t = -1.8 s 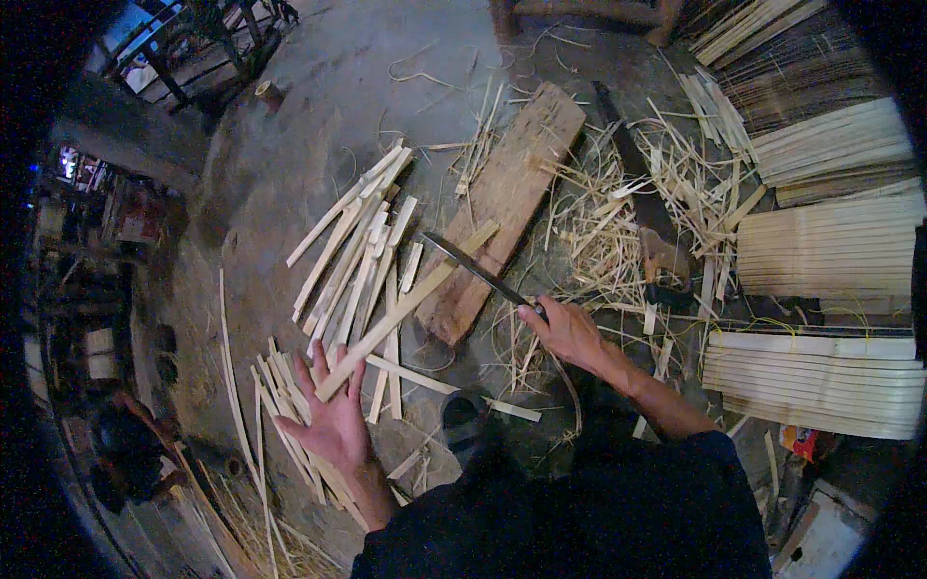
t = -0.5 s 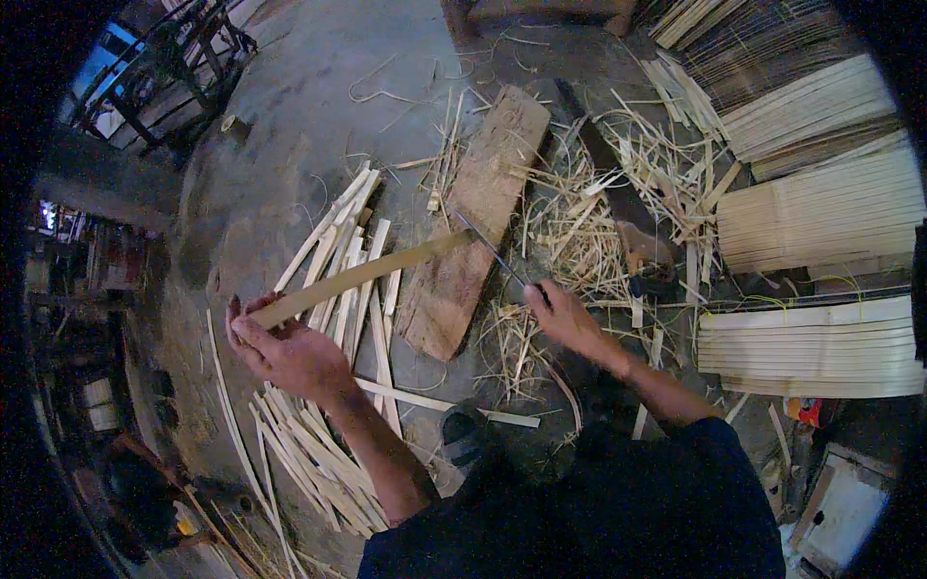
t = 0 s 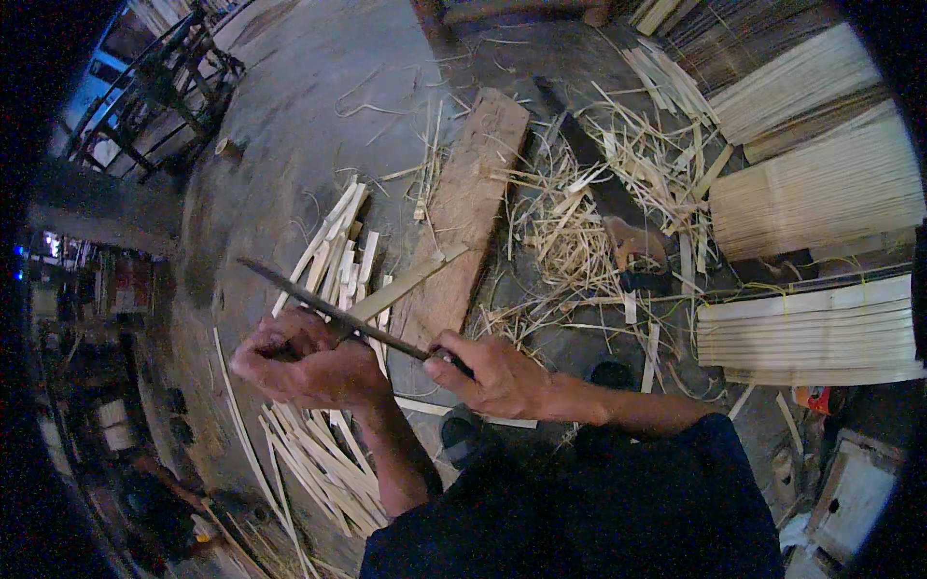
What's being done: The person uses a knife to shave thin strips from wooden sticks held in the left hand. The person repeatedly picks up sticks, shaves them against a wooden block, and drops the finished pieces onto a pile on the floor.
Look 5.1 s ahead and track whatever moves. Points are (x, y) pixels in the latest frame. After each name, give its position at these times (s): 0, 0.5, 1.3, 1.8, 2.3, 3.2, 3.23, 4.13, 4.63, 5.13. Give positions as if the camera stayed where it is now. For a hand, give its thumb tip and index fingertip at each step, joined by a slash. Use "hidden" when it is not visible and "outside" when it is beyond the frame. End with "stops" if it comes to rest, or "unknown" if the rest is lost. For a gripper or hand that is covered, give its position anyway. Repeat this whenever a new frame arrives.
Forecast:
long knife with dark handle: (352, 321) (438, 260) (368, 305) (437, 243) (404, 280) (456, 255) (455, 256) (396, 329) (411, 334) (434, 301)
flat pale bamboo stick: (380, 301) (353, 310) (373, 312) (385, 296) (379, 299) (344, 304) (344, 308) (400, 377) (420, 376) (411, 370)
left hand: (234, 352)/(278, 341) (236, 344)/(283, 316) (244, 352)/(289, 344) (262, 352)/(299, 346) (273, 339)/(274, 335) (373, 290)/(366, 280) (378, 288)/(371, 276) (397, 367)/(404, 345) (422, 378)/(428, 364) (414, 368)/(419, 365)
right hand: (432, 370)/(440, 350) (486, 311)/(495, 306) (445, 334)/(457, 325) (469, 299)/(481, 293) (461, 317)/(472, 305) (489, 287)/(506, 288) (487, 288)/(504, 289) (464, 308)/(465, 289) (485, 304)/(475, 284) (501, 312)/(502, 286)

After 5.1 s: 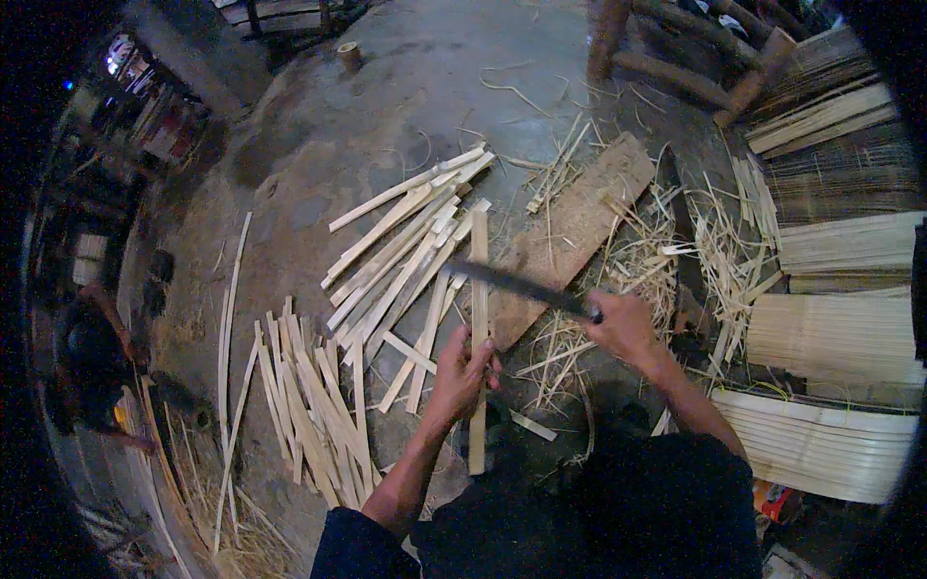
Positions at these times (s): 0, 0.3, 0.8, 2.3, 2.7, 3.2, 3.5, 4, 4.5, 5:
long knife with dark handle: (524, 289) (498, 320) (625, 218) (551, 287) (550, 301) (565, 296) (570, 295) (562, 286) (560, 301) (553, 272)
flat pale bamboo stick: (478, 343) (485, 352) (494, 355) (499, 267) (489, 267) (328, 438) (346, 432) hidden hidden hidden
flat pale bamboo stick: (420, 359) (420, 359) (420, 359) (420, 359) (420, 359) (420, 359) (462, 386) (479, 354) (668, 263) (674, 266)
left hand: (490, 342)/(491, 341) (496, 348)/(499, 355) (502, 368)/(511, 363) (425, 257)/(414, 258) (396, 262)/(381, 232) (354, 366)/(342, 362) (404, 342)/(372, 332) (373, 262)/(378, 265) (457, 214)/(472, 202) (499, 229)/(482, 247)
right hand: (583, 325)/(591, 302) (568, 318)/(579, 304) (637, 278)/(648, 270) (557, 343)/(563, 334) (568, 338)/(576, 335) (577, 338)/(582, 332) (580, 336)/(586, 331) (582, 331)/(581, 343) (579, 357)/(576, 334) (576, 335)/(573, 325)

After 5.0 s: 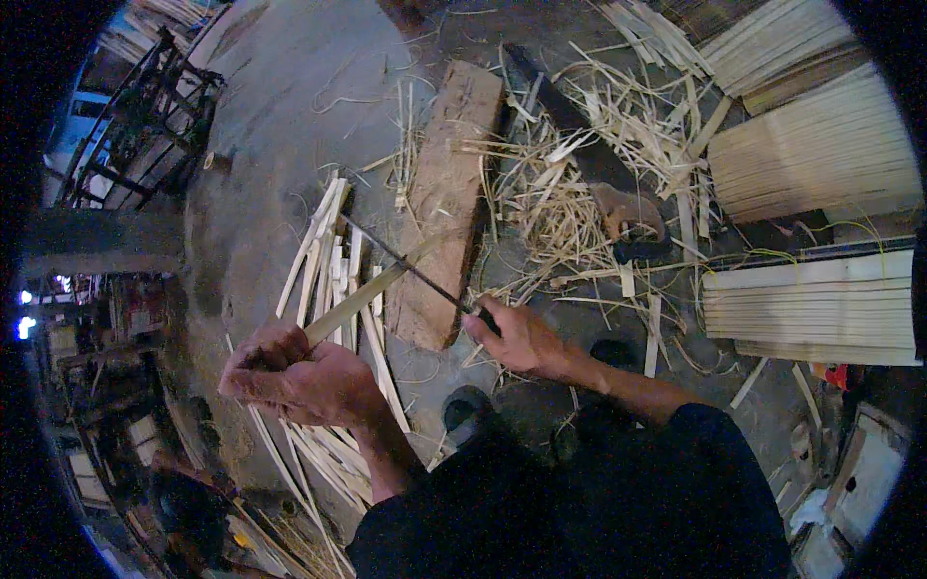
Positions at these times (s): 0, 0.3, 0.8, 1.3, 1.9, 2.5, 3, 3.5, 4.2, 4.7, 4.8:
long knife with dark handle: (417, 272) (414, 260) (427, 248) (412, 281) (405, 282) (467, 249) (434, 292) (398, 295) (386, 304) (429, 279) (457, 272)
flat pale bamboo stick: (352, 305) (358, 305) (361, 299) (360, 309) (352, 312) (346, 314) (331, 321) (344, 308) stops
left hand: (250, 345)/(263, 353) (262, 358)/(285, 346) (261, 370)/(285, 341) (254, 367)/(279, 358) (273, 366)/(289, 363) (253, 369)/(262, 375) (256, 352)/(272, 361) (266, 352)/(278, 350) (274, 351)/(256, 352) (268, 345)/(252, 341) (274, 344)/(257, 339)
right hand: (467, 323)/(476, 304) (451, 329)/(455, 308) (458, 294)/(466, 289) (459, 323)/(468, 309) (475, 306)/(489, 297) (503, 286)/(517, 279) (471, 331)/(482, 314) (455, 341)/(461, 316) (460, 328)/(472, 316) (473, 316)/(488, 301) (483, 304)/(498, 296)

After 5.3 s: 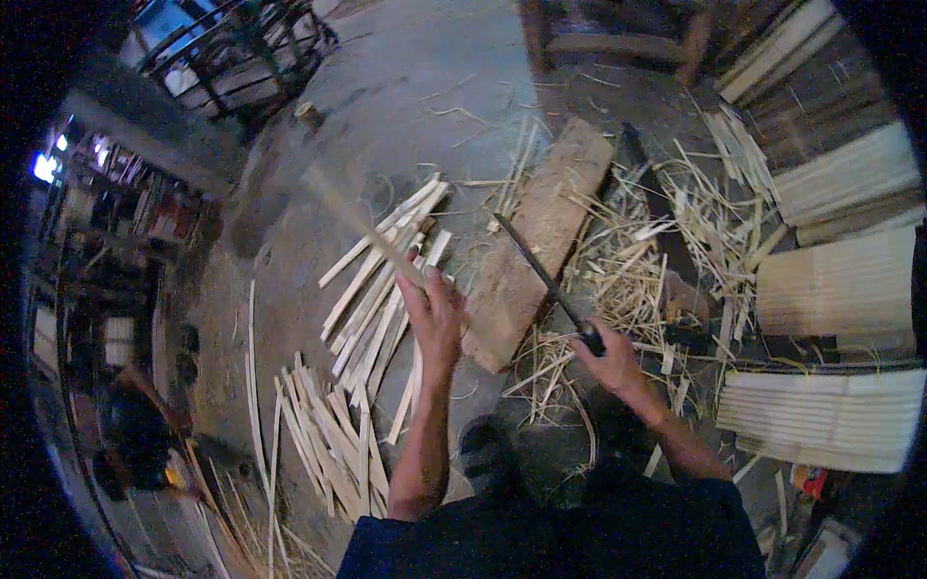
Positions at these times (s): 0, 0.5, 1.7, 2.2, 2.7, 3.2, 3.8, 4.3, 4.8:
long knife with dark handle: (547, 282) (475, 289) (562, 298) (574, 303) (576, 302) (573, 311) (538, 300) (497, 307) (527, 305)
flat pale bamboo stick: (388, 250) (467, 369) (361, 466) (365, 452) hidden hidden hidden hidden hidden
bamboo stick with darker side: (422, 366) (422, 366) (422, 366) (418, 344) (368, 291) (432, 270) (465, 297) (472, 292) (464, 274)
left hand: (440, 276)/(429, 256) (480, 376)/(484, 348) (372, 419)/(360, 413) (412, 397)/(409, 388) (430, 283)/(415, 260) (319, 257)/(346, 251) (380, 276)/(397, 284) (364, 285)/(398, 283) (352, 264)/(384, 263)
right hand: (575, 339)/(586, 321) (553, 298)/(561, 269) (597, 344)/(606, 326) (605, 351)/(616, 340) (588, 361)/(595, 348) (584, 371)/(596, 339) (566, 352)/(577, 340) (535, 368)/(543, 350) (554, 356)/(560, 342)

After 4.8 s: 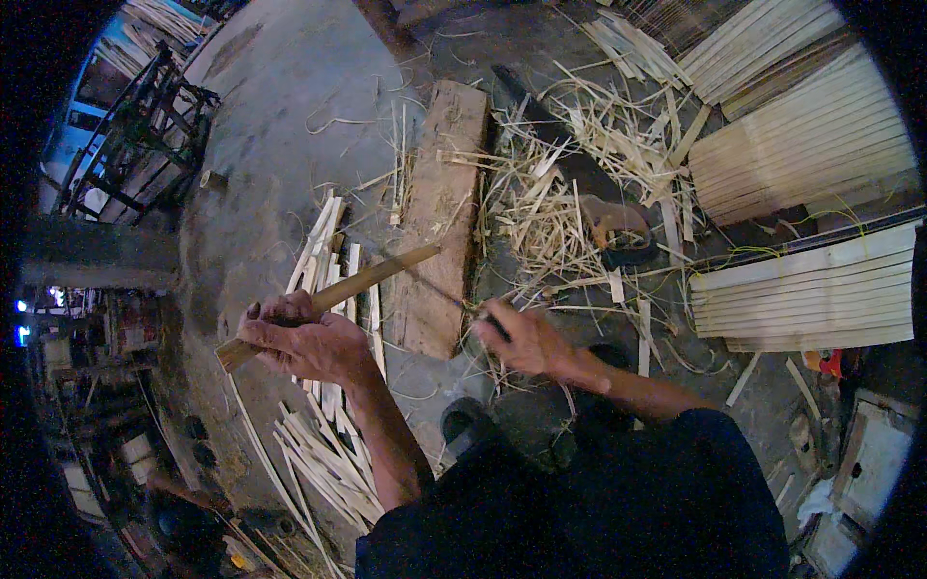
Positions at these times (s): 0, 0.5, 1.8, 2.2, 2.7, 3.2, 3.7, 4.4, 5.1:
long knife with dark handle: (437, 289) (466, 268) (493, 262) (492, 264) (398, 281) (435, 259) (354, 308) (455, 254) (463, 264)
bamboo stick with darker side: (330, 297) (337, 298) (277, 303) (336, 281) (347, 293) (351, 287) (353, 292) (349, 304) (337, 297)
left hand: (239, 327)/(268, 313) (264, 319)/(288, 313) (271, 281)/(287, 297) (237, 279)/(257, 257) (229, 323)/(264, 314) (245, 329)/(254, 303) (242, 327)/(259, 311) (228, 343)/(252, 323) (223, 384)/(241, 318)
right hand: (480, 330)/(486, 313) (489, 319)/(499, 305) (516, 303)/(522, 285) (514, 306)/(517, 282) (454, 331)/(463, 309) (472, 312)/(481, 298) (439, 340)/(444, 319) (476, 296)/(487, 286) (493, 300)/(503, 290)

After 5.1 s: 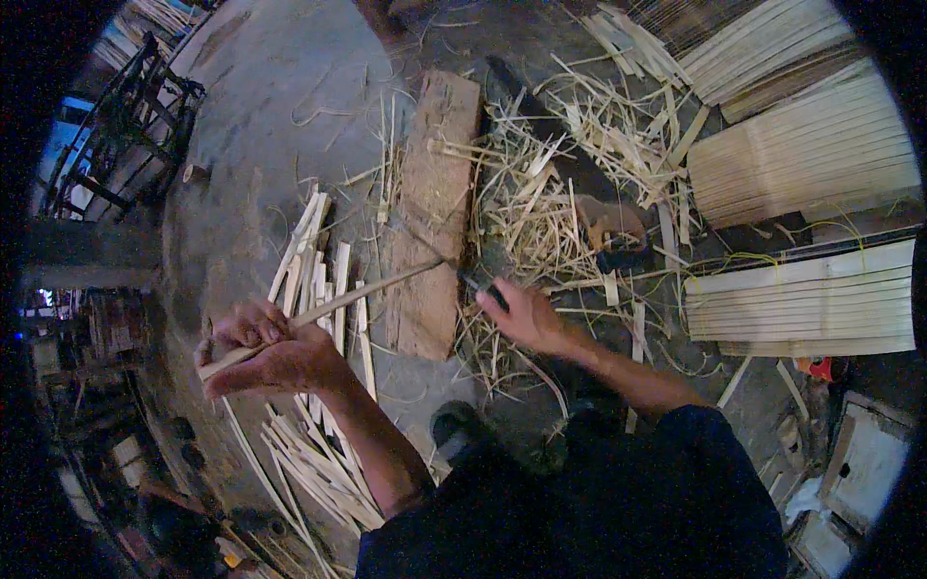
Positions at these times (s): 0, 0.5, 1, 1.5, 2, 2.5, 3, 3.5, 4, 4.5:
long knife with dark handle: (452, 265) (461, 256) (474, 252) (489, 261) (470, 257) (393, 297) (456, 272) (473, 259) (357, 315) (463, 257)
bamboo stick with darker side: (322, 310) (328, 328) (335, 483) hidden hidden hidden hidden hidden hidden hidden
flat pale bamboo stick: hidden hidden hidden (312, 316) (307, 283) (341, 308) (336, 304) (324, 303) (330, 298) (322, 279)
left hand: (207, 407)/(221, 334) (218, 400)/(243, 336) (311, 430)/(302, 432) (322, 317)/(316, 314) (252, 283)/(258, 270) (217, 368)/(258, 353) (223, 352)/(258, 334) (216, 364)/(238, 319) (223, 347)/(236, 314) (340, 263)/(301, 266)
right hand: (483, 303)/(494, 291) (500, 295)/(512, 285) (516, 291)/(527, 278) (503, 297)/(514, 281) (504, 303)/(513, 294) (449, 344)/(455, 319) (486, 310)/(497, 296) (505, 298)/(519, 285) (433, 361)/(437, 332) (494, 289)/(504, 292)

